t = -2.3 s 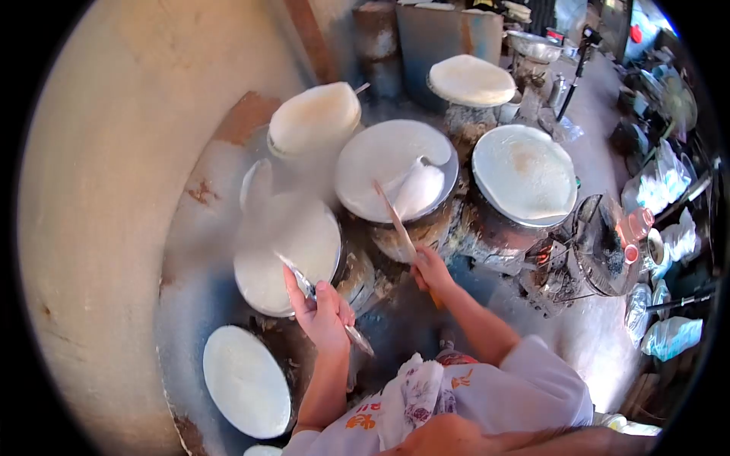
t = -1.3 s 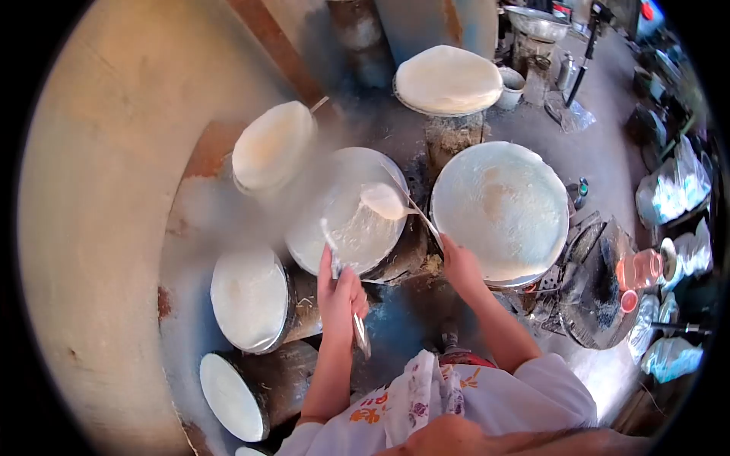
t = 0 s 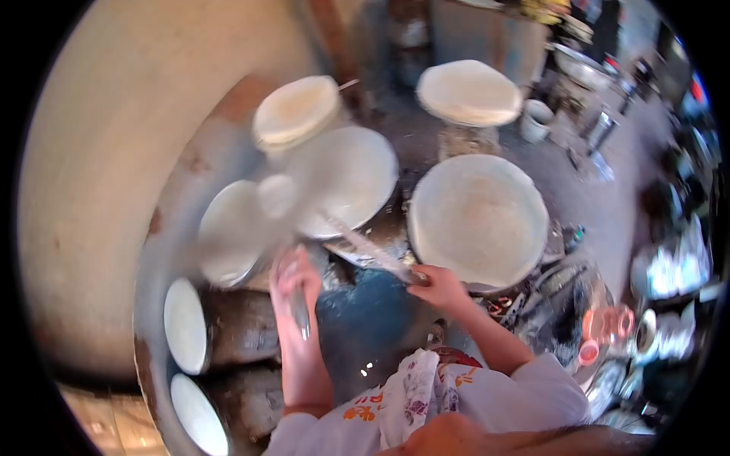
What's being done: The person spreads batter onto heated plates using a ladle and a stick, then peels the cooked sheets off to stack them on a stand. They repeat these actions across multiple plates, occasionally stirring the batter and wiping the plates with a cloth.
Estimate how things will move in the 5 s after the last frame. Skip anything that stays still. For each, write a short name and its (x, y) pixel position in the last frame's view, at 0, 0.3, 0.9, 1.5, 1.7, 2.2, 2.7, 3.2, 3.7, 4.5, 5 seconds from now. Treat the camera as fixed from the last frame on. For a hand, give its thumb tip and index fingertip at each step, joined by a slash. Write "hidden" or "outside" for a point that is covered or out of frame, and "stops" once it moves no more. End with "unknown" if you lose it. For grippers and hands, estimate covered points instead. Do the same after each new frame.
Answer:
metal ladle: (287, 245) (334, 256) (318, 289) outside outside outside outside outside hidden hidden hidden
long flat wooden stick: (367, 246) (478, 222) (487, 245) outside outside outside outside outside (150, 398) (210, 169) (219, 158)
thin round cooked sheet: hidden hidden outside outside outside outside outside outside (181, 450) (243, 245) (256, 256)
left hand: (280, 246)/(277, 257) (331, 252)/(326, 273) (309, 302)/(312, 329) outside outside outside outside outside outside (188, 223)/(187, 227) (194, 222)/(193, 224)
right hand: (419, 282)/(418, 266) (499, 263)/(497, 249) (519, 296)/(516, 284) outside outside outside (197, 451)/(199, 452) (188, 438)/(188, 441) (191, 426)/(186, 418) (234, 185)/(238, 181) (244, 180)/(251, 176)

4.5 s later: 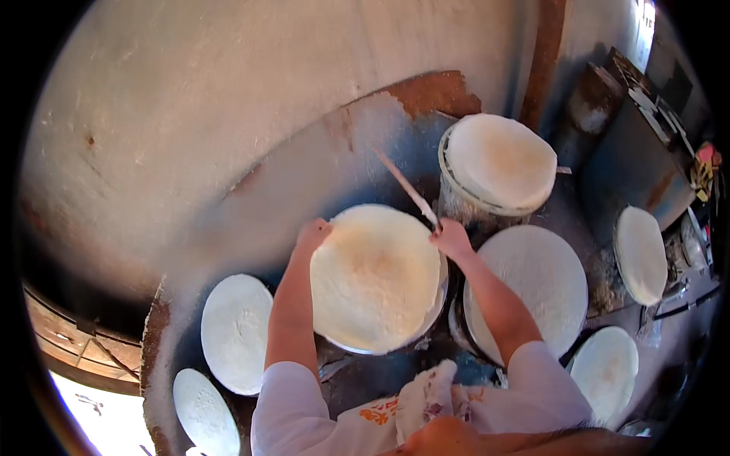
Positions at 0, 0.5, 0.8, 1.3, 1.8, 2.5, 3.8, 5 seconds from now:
long flat wooden stick: (408, 190) (427, 183) (439, 191) (451, 192) (613, 334) (660, 346) (695, 270) outside
thin round cooked sheet: (375, 277) (376, 288) (372, 285) (396, 332) (450, 401) (584, 380) hidden hidden
thin round cooked sheet: (605, 372) (605, 372) (605, 372) (605, 372) (605, 372) hidden (680, 242) hidden
left hand: (330, 226)/(324, 228) (337, 226)/(332, 224) (331, 229)/(324, 233) (367, 374)/(372, 365) (497, 455)/outside (622, 331)/(621, 325) (645, 239)/(647, 238) outside
right hand: (433, 237)/(442, 235) (451, 241)/(464, 244) (460, 253)/(471, 255) (462, 281)/(463, 262) (548, 422)/(559, 424) (634, 393)/(636, 396) (673, 279)/(672, 280) outside

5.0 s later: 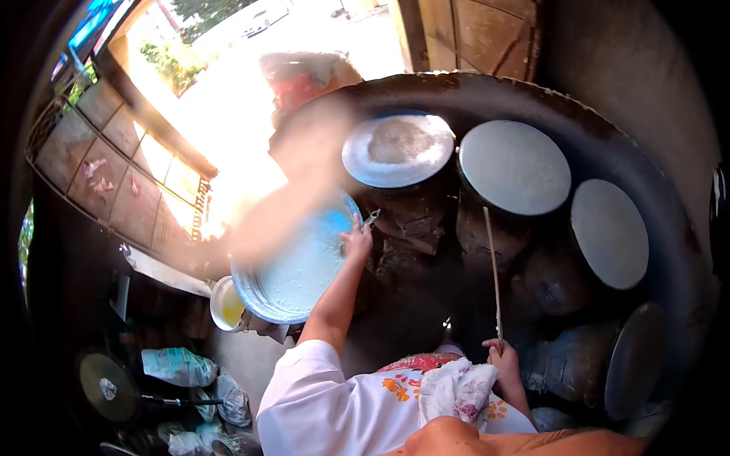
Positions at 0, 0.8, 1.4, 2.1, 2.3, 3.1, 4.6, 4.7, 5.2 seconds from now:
metal ladle: (365, 226) (323, 251) (291, 208) (278, 199) (359, 181) (650, 410) (670, 335) (673, 337) (661, 369)
long flat wooden stick: (494, 279) (336, 222) (329, 230) (339, 223) (392, 227) (609, 432) (648, 395) (658, 381) (662, 372)
left hand: (373, 229)/(362, 223) (328, 255)/(324, 251) (290, 211)/(287, 227) (277, 213)/(275, 210) (354, 190)/(340, 200) (649, 405)/(644, 409) (666, 334)/(665, 333) (666, 337)/(664, 335) (655, 372)/(651, 374)
right hand: (492, 347)/(489, 342) (362, 234)/(365, 233) (339, 242)/(334, 238) (353, 257)/(345, 250) (399, 272)/(398, 261) (590, 431)/(593, 433) (628, 405)/(636, 400) (637, 393)/(644, 388) (642, 399)/(648, 391)

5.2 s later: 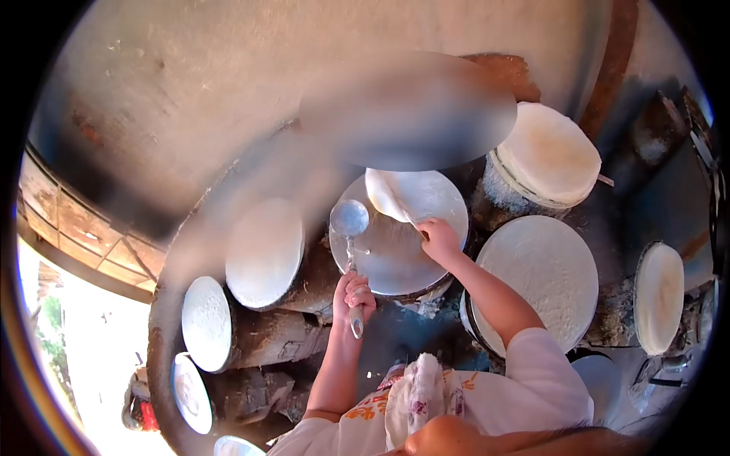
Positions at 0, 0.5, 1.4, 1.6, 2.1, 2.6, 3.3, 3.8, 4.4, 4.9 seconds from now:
metal ladle: (351, 256) (352, 252) (320, 269) (327, 274) (307, 270) (244, 306) (291, 295) (336, 261) (372, 249) (343, 296)
long flat wooden stick: (401, 209) (394, 205) (387, 229) (396, 225) (431, 270) (362, 305) (421, 265) (459, 286) (449, 297) (434, 265)
left hand: (351, 270)/(344, 286) (353, 265)/(350, 269) (315, 277)/(314, 284) (322, 287)/(320, 302) (300, 284)/(291, 304) (244, 312)/(237, 327) (283, 306)/(279, 318) (324, 282)/(337, 261) (369, 253)/(363, 261) (336, 302)/(323, 323)
right hand: (429, 240)/(421, 231) (435, 231)/(425, 227) (434, 229)/(424, 227) (441, 234)/(431, 229) (460, 304)/(454, 294) (356, 313)/(365, 307) (419, 302)/(422, 291) (450, 317)/(456, 302) (439, 321)/(443, 312) (434, 306)/(438, 293)

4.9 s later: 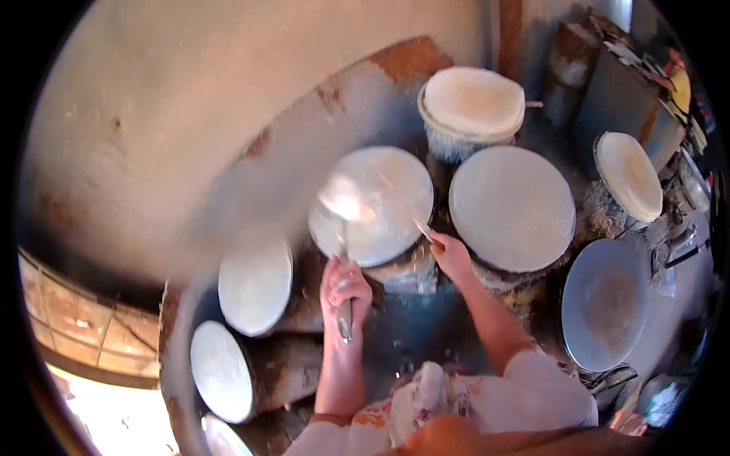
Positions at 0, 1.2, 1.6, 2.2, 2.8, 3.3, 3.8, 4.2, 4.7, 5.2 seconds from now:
metal ladle: (343, 242) (645, 361) (638, 320) (622, 279) (611, 311) (598, 346) (588, 373) (582, 354) (590, 366) (545, 385)
long flat wooden stick: (411, 213) (627, 374) (638, 344) (642, 332) (634, 301) (627, 310) (627, 316) (633, 329) (617, 375) (562, 372)
left hand: (338, 252)/(334, 274) (642, 368)/(647, 355) (634, 335)/(639, 311) (601, 308)/(612, 286) (601, 348)/(602, 318) (578, 390)/(582, 366) (574, 408)/(578, 384) (572, 385)/(571, 360) (573, 405)/(580, 373) (534, 397)/(554, 371)
right hand: (427, 249)/(425, 237) (601, 402)/(611, 393) (611, 384)/(619, 375) (616, 375)/(622, 366) (628, 345)/(629, 334) (632, 341)/(631, 333) (637, 334)/(636, 325) (638, 356)/(638, 346) (602, 409)/(607, 399) (544, 386)/(550, 381)

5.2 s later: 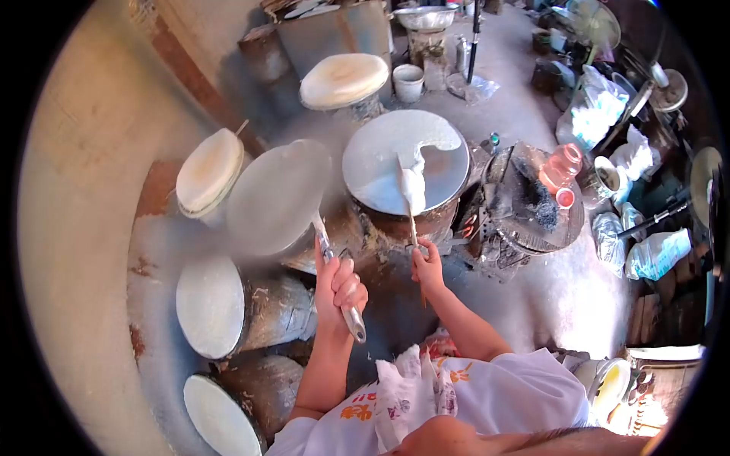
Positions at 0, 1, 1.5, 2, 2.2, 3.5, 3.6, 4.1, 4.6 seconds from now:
metal ladle: (326, 249) (424, 173) (445, 139) (436, 143) (449, 165) outside outside outside outside
long flat wooden stick: (412, 226) (479, 181) (474, 150) (480, 153) (463, 179) outside outside outside outside
left hand: (332, 262)/(319, 236) (446, 184)/(415, 170) (462, 154)/(439, 143) (442, 146)/(438, 147) (457, 166)/(459, 175) outside outside outside outside
right hand: (414, 248)/(416, 240) (500, 197)/(492, 197) (497, 169)/(489, 160) (499, 183)/(493, 177) (480, 197)/(474, 192) outside outside outside outside

